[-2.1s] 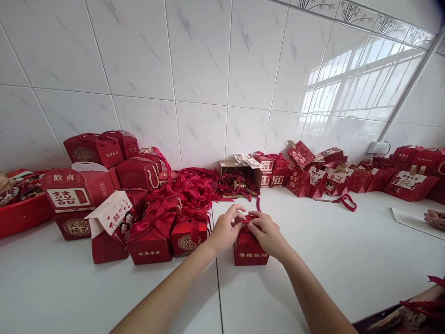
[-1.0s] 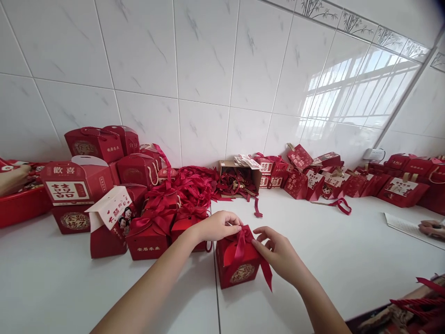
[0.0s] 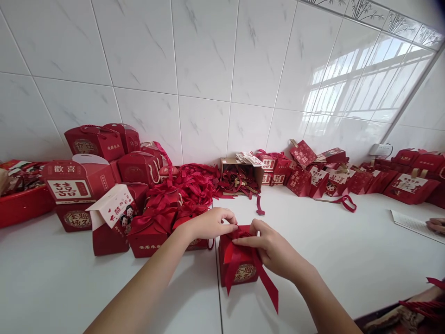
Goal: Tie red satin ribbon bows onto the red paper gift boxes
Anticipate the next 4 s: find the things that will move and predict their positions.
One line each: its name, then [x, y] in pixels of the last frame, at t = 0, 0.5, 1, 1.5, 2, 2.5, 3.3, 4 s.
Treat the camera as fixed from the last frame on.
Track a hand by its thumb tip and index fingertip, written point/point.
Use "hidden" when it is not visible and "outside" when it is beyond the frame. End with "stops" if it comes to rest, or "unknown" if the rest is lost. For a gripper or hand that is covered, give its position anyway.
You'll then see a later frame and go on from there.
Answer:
left hand: [237, 227]/[238, 231] [235, 223]/[233, 226] [231, 231]/[233, 230] [233, 233]/[232, 232] [243, 225]/[238, 233] [252, 229]/[243, 233] [251, 239]/[245, 233] [253, 232]/[246, 236]
right hand: [257, 242]/[233, 242] [257, 243]/[234, 246] [256, 243]/[234, 246] [254, 243]/[234, 246] [256, 242]/[235, 246] [259, 239]/[239, 247] [267, 230]/[260, 219] [264, 230]/[260, 233]

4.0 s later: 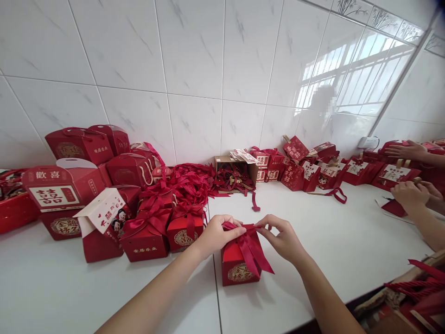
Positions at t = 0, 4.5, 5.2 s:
red gift box with gold emblem and satin bow: [241, 257] [227, 213] [227, 213]
red gift box with white label and bow: [273, 173] [276, 215] [244, 212]
dark red gift box with bow: [276, 160] [282, 193] [249, 187]
left hand: [247, 229]/[241, 234] [282, 324]/[283, 315] unknown
right hand: [258, 226]/[255, 229] [266, 221]/[296, 208] [244, 200]/[284, 178]

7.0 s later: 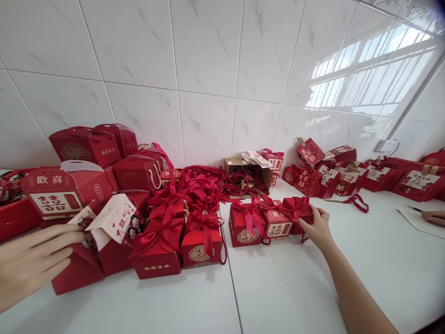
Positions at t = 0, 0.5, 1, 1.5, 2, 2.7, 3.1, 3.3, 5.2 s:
red gift box with gold emblem and satin bow: [245, 223] [245, 223] [250, 224] [258, 230] [265, 231] [278, 230] [279, 225] [279, 225] [325, 217]
red gift box with white label and bow: [277, 221] [276, 222] [277, 221] [286, 218] [294, 217] [306, 215] hidden hidden [344, 210]
dark red gift box with bow: [298, 214] [298, 219] [298, 217] [309, 217] [314, 215] [327, 210] [327, 210] [327, 210] [359, 206]
bright red gift box with gold emblem and cord: [202, 241] [202, 241] [220, 236] [229, 233] [239, 228] [250, 227] [252, 227] [252, 227] [304, 223]
red gift box with gold lettering and bow: [157, 251] [160, 250] [182, 238] [193, 235] [208, 231] [219, 230] [219, 230] [219, 230] [278, 224]
red gift box with bow and gold cord: [167, 212] [167, 212] [167, 212] [167, 212] [167, 212] [177, 213] [170, 229] [176, 235] [247, 223]
left hand: [266, 330]/[273, 304] [173, 258]/[171, 224] [181, 249]/[172, 216] [192, 247]/[187, 229] [189, 261]/[199, 230] [179, 216]/[168, 189] [155, 241]/[173, 203] [161, 250]/[179, 208] [235, 256]/[238, 241]
right hand: [298, 217]/[307, 204] [293, 213]/[303, 207] [293, 207]/[301, 201] [235, 252]/[229, 205] [243, 242]/[237, 206] [256, 244]/[245, 199] [259, 211]/[257, 186] [262, 211]/[259, 186] [227, 234]/[226, 229]

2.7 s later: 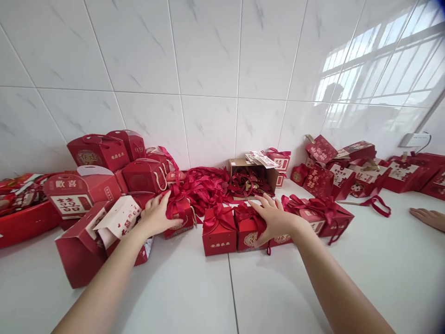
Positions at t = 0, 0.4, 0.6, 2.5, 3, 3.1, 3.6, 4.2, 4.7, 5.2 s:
red gift box with gold emblem and satin bow: [281, 235] [281, 230] [281, 230] [332, 224] [359, 221] [365, 219] [394, 218] [395, 203] [381, 200] [379, 201]
red gift box with white label and bow: [312, 220] hidden hidden [354, 217] [378, 214] [384, 212] [407, 210] [402, 204] [398, 199] [395, 198]
dark red gift box with bow: [334, 219] [334, 219] [334, 219] [370, 214] [395, 211] [400, 209] hidden hidden hidden hidden
bright red gift box with gold emblem and cord: [251, 230] [253, 231] [253, 231] [307, 229] [336, 224] [344, 222] [377, 223] [379, 208] [361, 202] [357, 204]
red gift box with gold lettering and bow: [220, 233] [220, 233] [220, 233] [280, 229] [311, 225] [318, 223] [350, 222] [359, 212] [341, 203] [337, 206]
red gift box with bow and gold cord: [179, 215] [170, 231] [176, 236] [246, 227] [275, 228] [282, 226] [307, 226] [325, 221] [313, 215] [308, 210]
left hand: [182, 217]/[173, 191] [158, 241]/[177, 205] [163, 251]/[182, 210] [236, 260]/[240, 244] [231, 250]/[228, 221] stops
right hand: [257, 248]/[248, 201] [260, 214]/[259, 188] [263, 214]/[260, 188] [228, 236]/[227, 232] [269, 224]/[260, 227] [275, 220]/[267, 225] [291, 217]/[295, 219] [302, 202]/[310, 207] [291, 205]/[298, 212] [286, 201]/[291, 208]

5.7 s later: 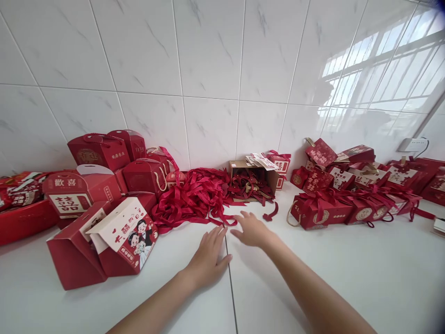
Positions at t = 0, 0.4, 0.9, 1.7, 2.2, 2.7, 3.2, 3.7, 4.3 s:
red cartoon couple box with cream flap: [127, 236] [127, 236] [127, 236] [127, 236] [127, 236] [127, 236] [127, 236] [133, 236] [229, 237]
short dark red handle strap: [272, 212] [272, 212] [272, 212] [272, 212] [266, 213] [244, 211] [221, 227] [220, 217] [222, 244]
left hand: [228, 253]/[226, 228] [215, 242]/[220, 221] [219, 238]/[205, 225] [220, 240]/[211, 228] [219, 238]/[213, 226] [222, 221]/[221, 215] [206, 218]/[203, 221] [134, 217]/[131, 205] [213, 219]/[220, 214]
right hand: [234, 230]/[236, 215] [221, 247]/[212, 243] [242, 207]/[238, 200] [256, 185]/[255, 171] [263, 218]/[262, 213] [241, 198]/[234, 202] [228, 220]/[224, 217] [235, 216]/[234, 212] [239, 227]/[235, 230]

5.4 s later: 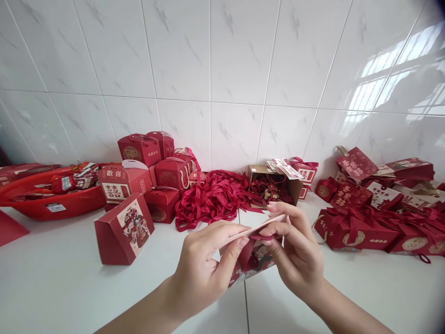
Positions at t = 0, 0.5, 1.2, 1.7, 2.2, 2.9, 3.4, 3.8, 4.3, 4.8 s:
red cartoon couple box with cream flap: [252, 249] [260, 244] [263, 230] [259, 246] [256, 258] [269, 227] [260, 247] [264, 242] [266, 241] [267, 238]
short dark red handle strap: [259, 239] [258, 258] [235, 283] [214, 306] [225, 319] [236, 270] [227, 235] [241, 273] [238, 261] [244, 273]
left hand: [240, 241]/[256, 233] [243, 251]/[264, 241] [236, 240]/[225, 249] [235, 256]/[240, 258] [252, 270]/[242, 284] [212, 280]/[217, 261] [215, 220]/[212, 201] [237, 253]/[252, 246] [252, 254]/[260, 251] [253, 265]/[264, 266]
right hand: [268, 236]/[263, 237] [270, 241]/[276, 232] [270, 238]/[284, 237] [256, 270]/[268, 272] [261, 287]/[270, 293] [279, 240]/[298, 242] [268, 270]/[285, 270] [269, 266]/[285, 265] [266, 264]/[280, 264] [269, 265]/[286, 264]

